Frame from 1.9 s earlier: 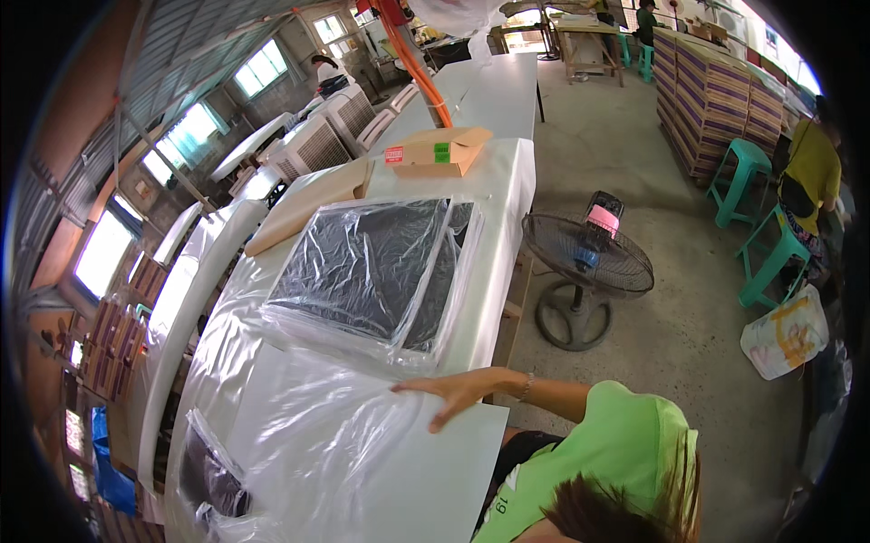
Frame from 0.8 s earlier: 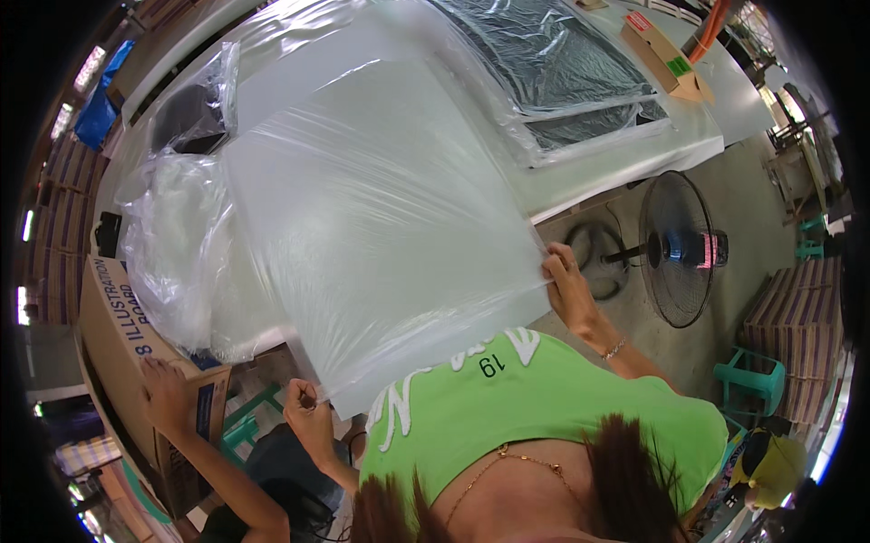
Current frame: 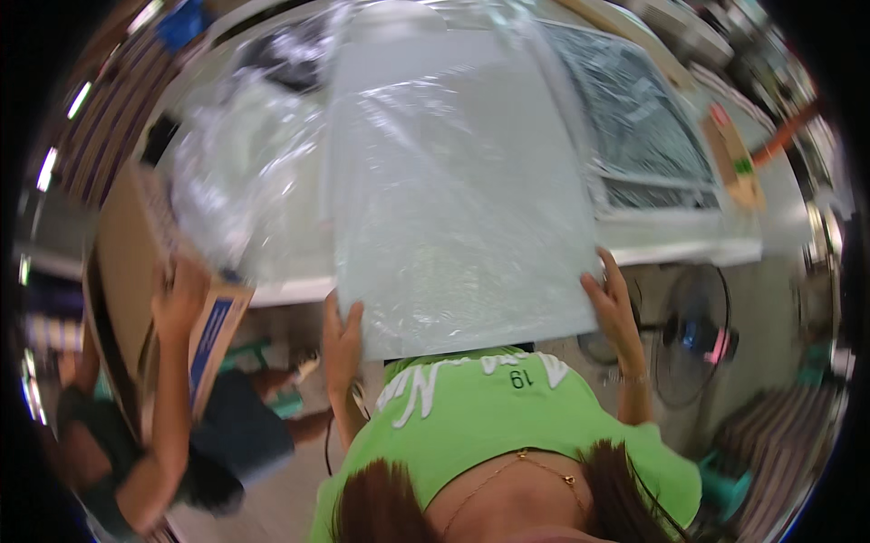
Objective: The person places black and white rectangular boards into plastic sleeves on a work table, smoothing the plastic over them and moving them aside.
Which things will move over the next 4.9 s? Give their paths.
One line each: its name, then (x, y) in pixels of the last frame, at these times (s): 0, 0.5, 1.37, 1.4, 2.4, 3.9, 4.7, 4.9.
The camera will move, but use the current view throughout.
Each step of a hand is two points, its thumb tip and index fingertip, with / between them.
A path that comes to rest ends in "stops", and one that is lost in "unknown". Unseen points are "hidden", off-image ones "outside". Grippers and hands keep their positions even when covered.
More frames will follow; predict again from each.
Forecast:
white rectangular board: (462, 204) (584, 101) (605, 106) (606, 108) (607, 89) stops
clear plastic sleeve: (462, 204) (584, 101) (605, 106) (606, 108) (607, 89) stops
left hand: (358, 303)/(345, 283) (303, 201)/(269, 178) (285, 197)/(264, 189) (283, 198)/(263, 190) (297, 192)/(276, 183) (290, 186)/(277, 173) (246, 227)/(244, 211) (219, 233)/(214, 218)
right hand: (585, 278)/(593, 252) (705, 155)/(709, 141) (696, 154)/(703, 148) (693, 153)/(700, 147) (616, 175)/(618, 150) (441, 186)/(434, 168) (205, 192)/(183, 161) (198, 168)/(191, 143)

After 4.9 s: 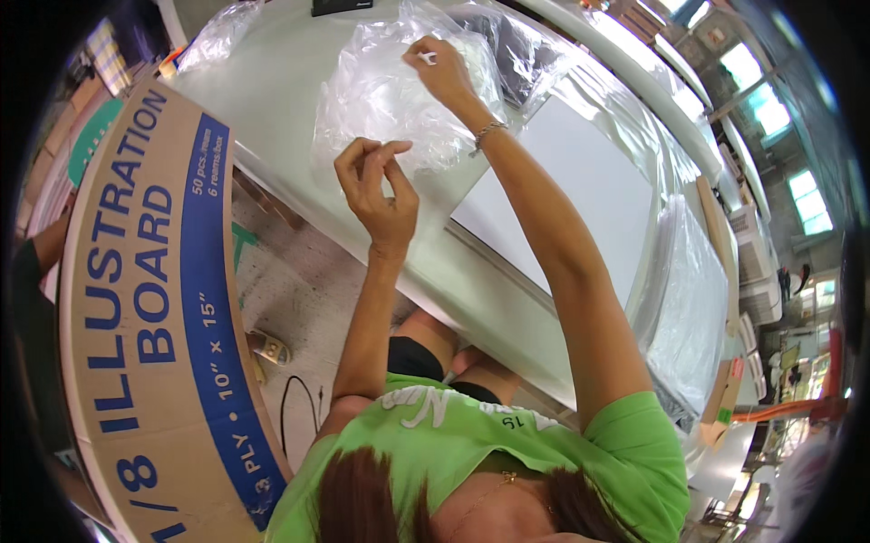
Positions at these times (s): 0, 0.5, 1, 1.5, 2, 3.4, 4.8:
clear plastic sleeve: (401, 88) (404, 65) (595, 97) (604, 284) (563, 360) (551, 298) (540, 347)
left hand: (388, 158)/(404, 144) (411, 120)/(381, 96) (395, 127)/(376, 107) (703, 288)/(745, 206) (500, 261)/(498, 212) (525, 279)/(551, 230) (562, 327)/(559, 294)
right hand: (397, 72)/(411, 46) (434, 17)/(433, 25) (728, 169)/(717, 158) (711, 267)/(699, 252) (665, 420)/(663, 415) (600, 332)/(628, 295) (626, 291)/(609, 293)

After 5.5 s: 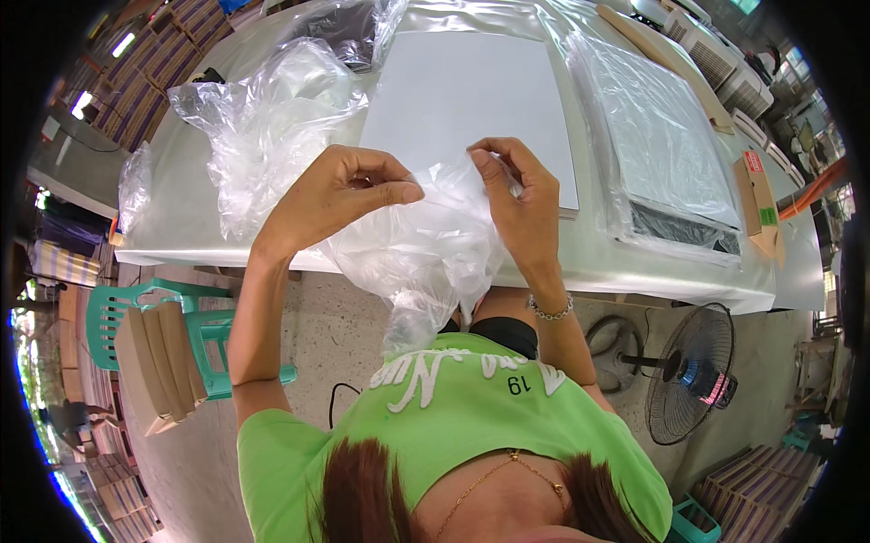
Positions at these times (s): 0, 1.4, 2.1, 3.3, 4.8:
clear plastic sleeve: (421, 244) (465, 246) (497, 308) (382, 275) (382, 257)
left hand: (414, 194)/(409, 198) (339, 221)/(337, 208) (400, 300)/(402, 262) (394, 227)/(427, 231) (442, 266)/(440, 267)
right hand: (478, 155)/(480, 154) (637, 220)/(646, 208) (620, 332)/(623, 325) (431, 307)/(423, 290) (464, 262)/(457, 241)

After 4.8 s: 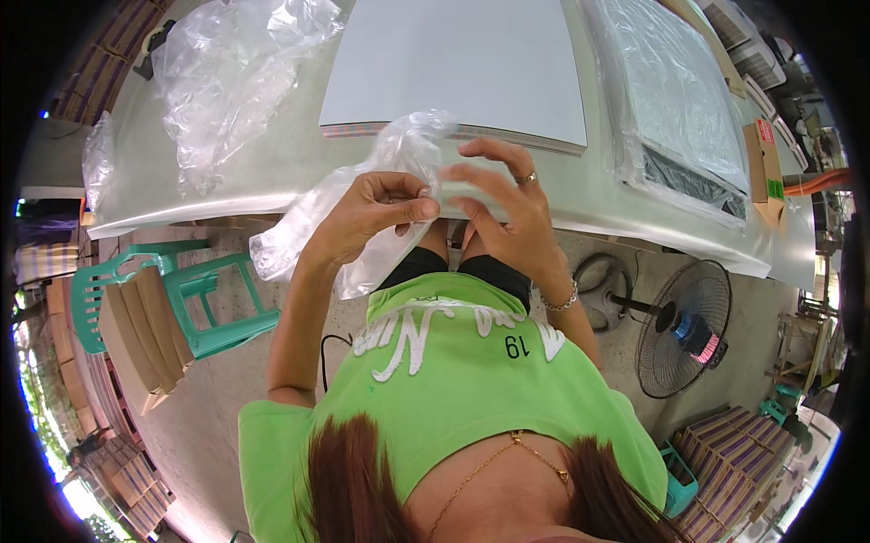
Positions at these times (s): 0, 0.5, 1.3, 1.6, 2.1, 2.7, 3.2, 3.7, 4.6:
clear plastic sleeve: (360, 197) (414, 222) (442, 254) (413, 186) (431, 186) (541, 186) (411, 139) (414, 142) (459, 173)
left hand: (433, 206)/(429, 206) (366, 159)/(374, 169) (426, 133)/(444, 146) (314, 117)/(363, 103) (284, 151)/(321, 119) (375, 188)/(403, 163) (247, 121)/(267, 97) (188, 108)/(208, 84) (318, 169)/(307, 114)
right hand: (460, 201)/(453, 177) (556, 181)/(551, 175) (601, 320)/(552, 281) (560, 212)/(531, 178) (585, 192)/(561, 190) (700, 220)/(684, 165) (590, 180)/(562, 160) (568, 193)/(523, 179) (601, 202)/(608, 156)

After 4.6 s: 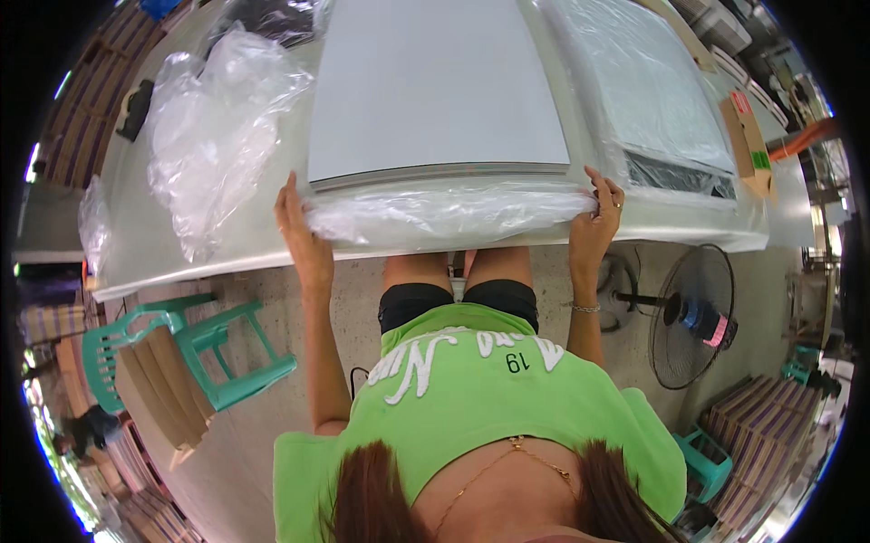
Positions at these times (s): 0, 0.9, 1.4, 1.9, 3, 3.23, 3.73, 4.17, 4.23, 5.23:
clear plastic sleeve: (449, 213) (439, 185) outside hidden hidden hidden hidden hidden hidden hidden
board with one white and one black side: (435, 79) (430, 74) outside outside outside outside outside outside outside outside
left hand: (312, 226)/(293, 175) (293, 191)/(297, 148) (160, 42)/(163, 9) unknown
right hand: (589, 215)/(590, 168) (602, 177)/(590, 139) (694, 81)/(692, 43) unknown

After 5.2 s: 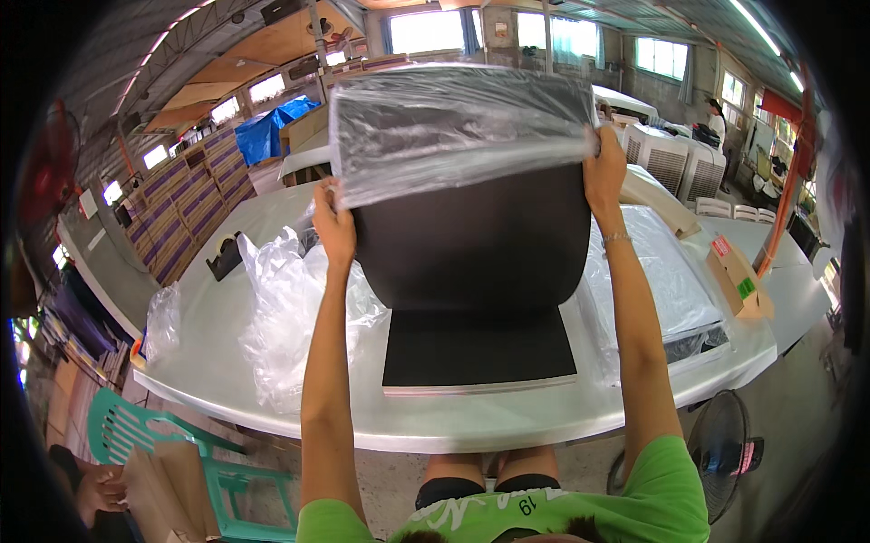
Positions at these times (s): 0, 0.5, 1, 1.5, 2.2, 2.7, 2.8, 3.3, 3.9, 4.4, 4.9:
clear plastic sleeve: (462, 129) (454, 119) (457, 147) (460, 154) (465, 236) (471, 244) (469, 242) (468, 258) (489, 381) (496, 396) (496, 399)
board with one white and one black side: (469, 197) (463, 191) (459, 189) (464, 185) (466, 245) (471, 244) (469, 242) (470, 271) (489, 394) (495, 399) (496, 399)
left hand: (340, 192)/(336, 183) (336, 202)/(329, 186) (362, 221)/(347, 210) (368, 244)/(361, 230) (366, 274)/(362, 254) (380, 306)/(371, 279) (381, 306)/(373, 279) (377, 329)/(372, 307) (376, 470)/(378, 450) (372, 501)/(373, 480) (368, 510)/(370, 493)
right hand: (592, 143)/(596, 136) (594, 151)/(600, 133) (580, 203)/(582, 174) (585, 204)/(583, 194) (574, 240)/(575, 229) (567, 273)/(564, 260) (565, 278)/(563, 264) (578, 309)/(576, 288) (608, 451)/(604, 431) (609, 485)/(606, 472) (607, 492)/(607, 482)

